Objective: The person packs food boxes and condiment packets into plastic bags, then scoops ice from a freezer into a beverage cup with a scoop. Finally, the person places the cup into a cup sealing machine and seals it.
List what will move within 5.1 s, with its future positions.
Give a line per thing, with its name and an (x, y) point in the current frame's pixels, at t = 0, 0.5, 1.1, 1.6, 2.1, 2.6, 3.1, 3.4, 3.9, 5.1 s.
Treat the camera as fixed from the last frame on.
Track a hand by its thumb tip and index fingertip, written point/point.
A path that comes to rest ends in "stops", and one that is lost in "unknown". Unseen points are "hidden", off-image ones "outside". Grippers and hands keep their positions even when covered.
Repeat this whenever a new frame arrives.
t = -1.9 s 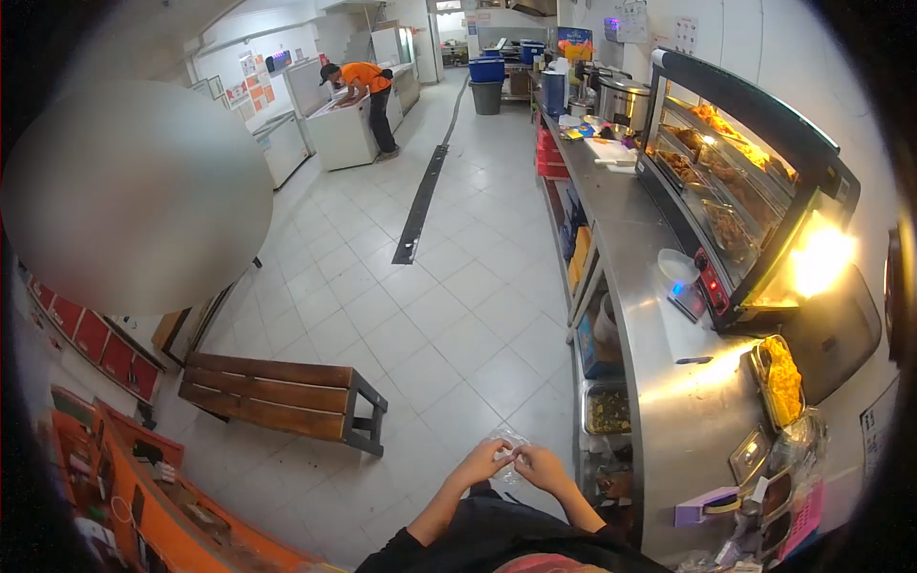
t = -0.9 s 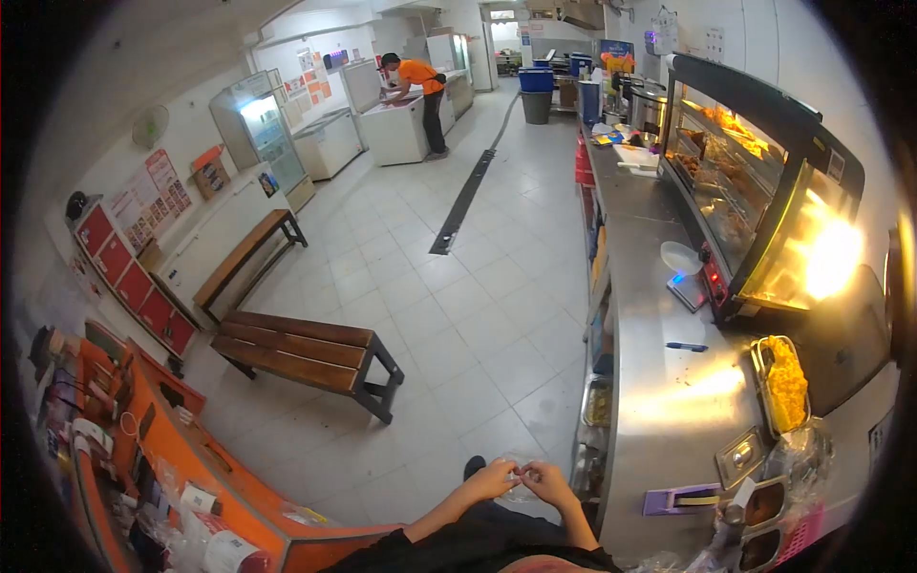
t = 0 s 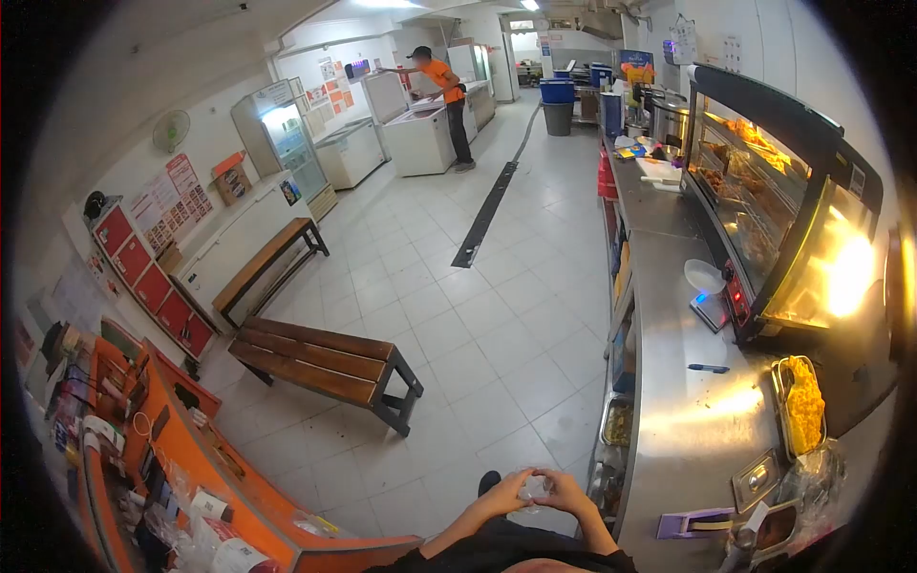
small clear plastic bag: (536, 488) (528, 490) (581, 476) (639, 565) (657, 551) (645, 568) (668, 564) stops
left hand: (536, 499)/(535, 471) (528, 492)/(530, 470) (563, 469)/(580, 461) (623, 557)/(637, 557) (667, 535)/(679, 532) (655, 556)/(661, 561) (666, 562)/(678, 558) (669, 558)/(678, 562) (708, 507)/(701, 504) unknown
right hand: (532, 496)/(535, 473) (534, 488)/(530, 478) (601, 488)/(597, 481) outside/(640, 571) outside unknown

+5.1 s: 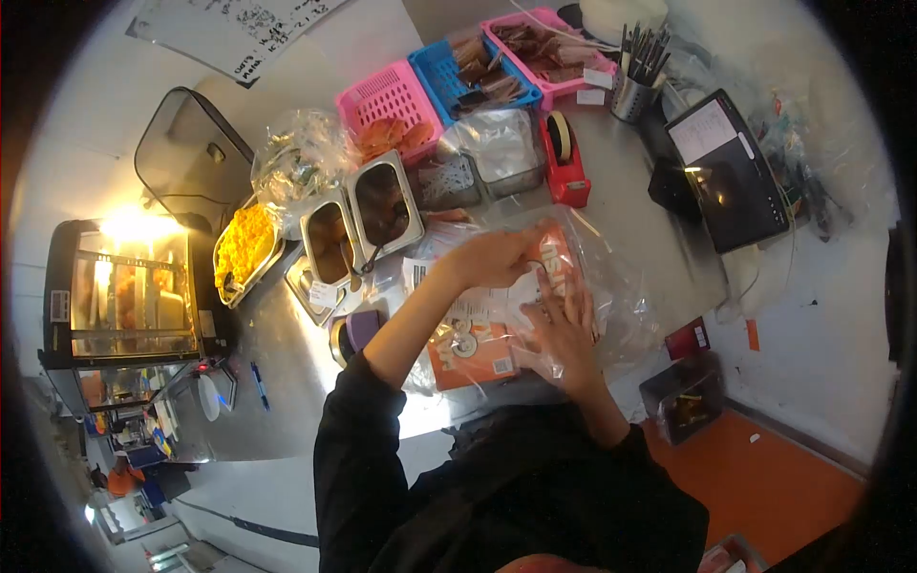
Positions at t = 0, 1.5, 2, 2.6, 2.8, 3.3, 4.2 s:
small clear plastic bag: (409, 383) (409, 383) (404, 393) (396, 414) (382, 428) (375, 423) (367, 391)
plastic bag of orange food boxes with receipt: (494, 308) (483, 293) stops
left hand: (529, 270)/(550, 220) (350, 407)/(341, 402) (357, 420)/(352, 417) (335, 453)/(342, 449) (324, 446)/(323, 435) (322, 467)/(323, 466) (347, 433)/(328, 419)
right hand: (519, 336)/(532, 311) (466, 277)/(450, 261) (389, 439)/(375, 432) (366, 434)/(340, 416) (354, 460)/(337, 445) (354, 439)/(348, 433) (349, 434)/(334, 417)

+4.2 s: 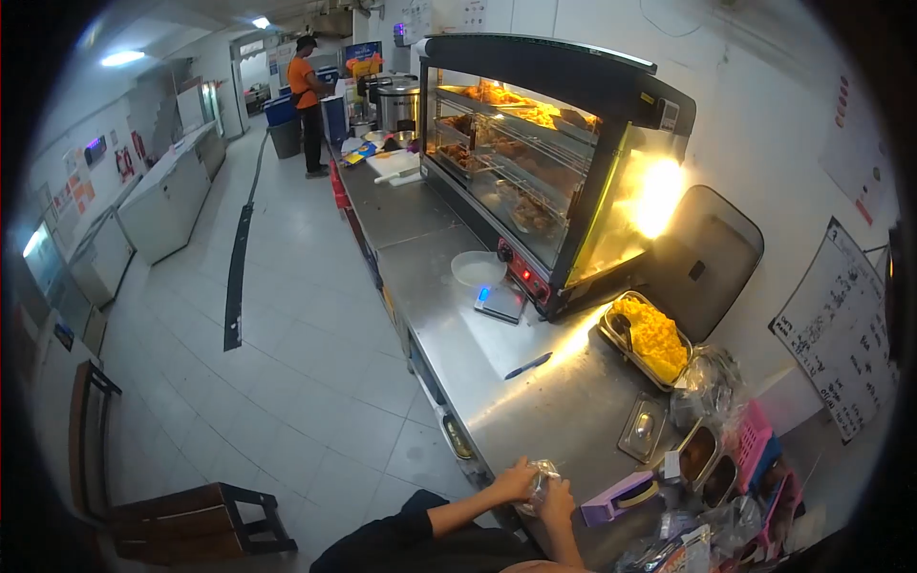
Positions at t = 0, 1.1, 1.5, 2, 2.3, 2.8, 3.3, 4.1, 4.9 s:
left hand: (531, 495)/(540, 473) (536, 478)/(539, 464) (535, 477)/(538, 464) (533, 477)/(535, 467) stops

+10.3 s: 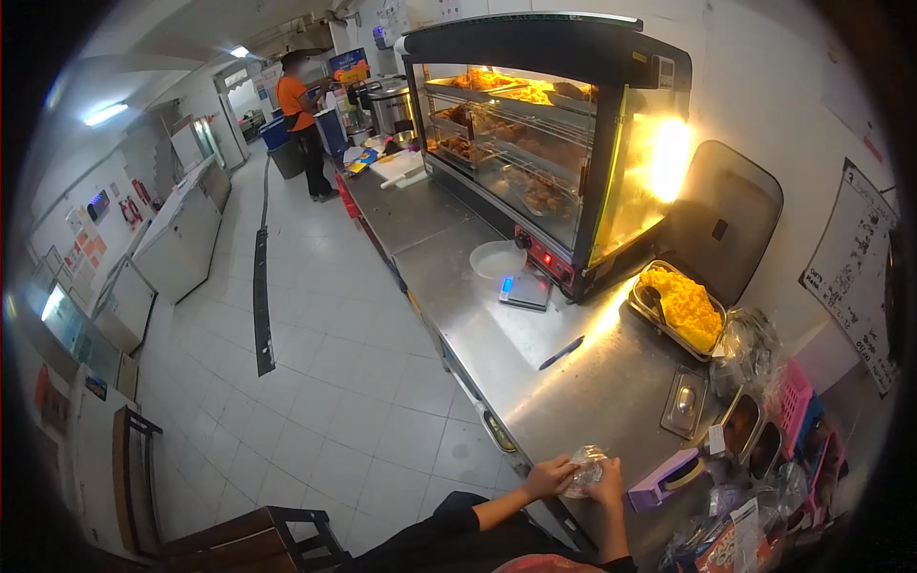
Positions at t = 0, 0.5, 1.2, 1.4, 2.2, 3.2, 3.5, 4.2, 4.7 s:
small clear plastic bag: (585, 470) (585, 471) (586, 469) (586, 469) (629, 500) (649, 522) stops
left hand: (571, 475)/(580, 466) (571, 476)/(579, 466) (572, 475)/(580, 465) (576, 465)/(576, 462) (629, 502)/(628, 495) (634, 530)/(644, 521) (644, 516)/(649, 509) (646, 523)/(648, 516) (649, 527)/(643, 523)
right hand: (581, 491)/(596, 463) (582, 489)/(596, 463) (581, 488)/(594, 463) (582, 485)/(597, 463) (610, 513)/(623, 505) (635, 530)/(656, 526) (629, 522)/(646, 518) stops

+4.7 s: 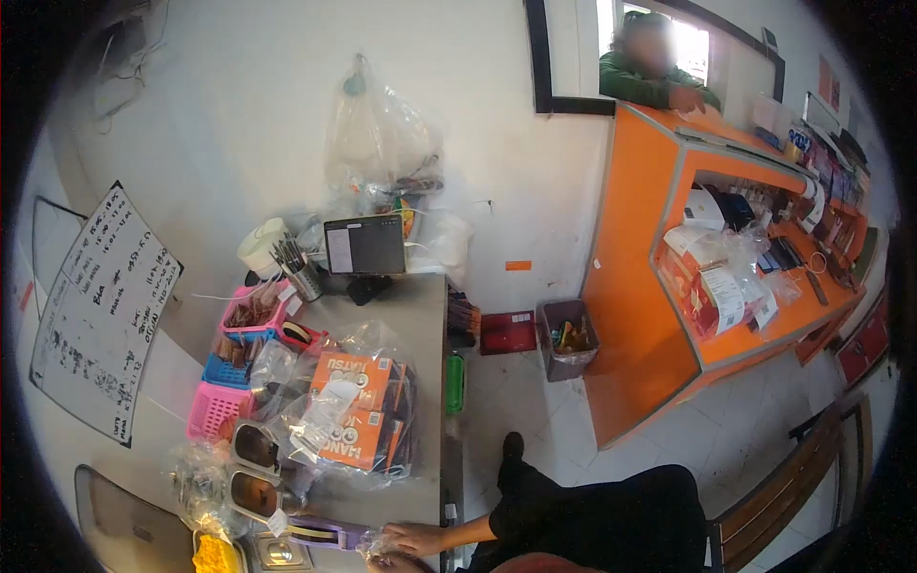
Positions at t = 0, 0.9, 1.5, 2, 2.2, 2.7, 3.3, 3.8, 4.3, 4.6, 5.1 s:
small clear plastic bag: (375, 546) (375, 554) (404, 541) (404, 539) (395, 553) outside outside (397, 563) (394, 546) (394, 548) (400, 569)
left hand: (380, 551)/(384, 549) (375, 556)/(377, 556) (412, 553)/(395, 540) (408, 551)/(388, 538) (408, 567)/(378, 557) outside outside (402, 572)/(384, 568) (393, 552)/(386, 548) (405, 553)/(402, 554) outside
right hand: (399, 549)/(382, 542) (400, 555)/(384, 550) (406, 528)/(394, 522) (412, 526)/(410, 521) (398, 536)/(386, 535) (389, 568)/(376, 570) (399, 565)/(381, 565) (408, 551)/(387, 547) (403, 539)/(399, 536) (403, 544)/(401, 540) (401, 554)/(396, 553)

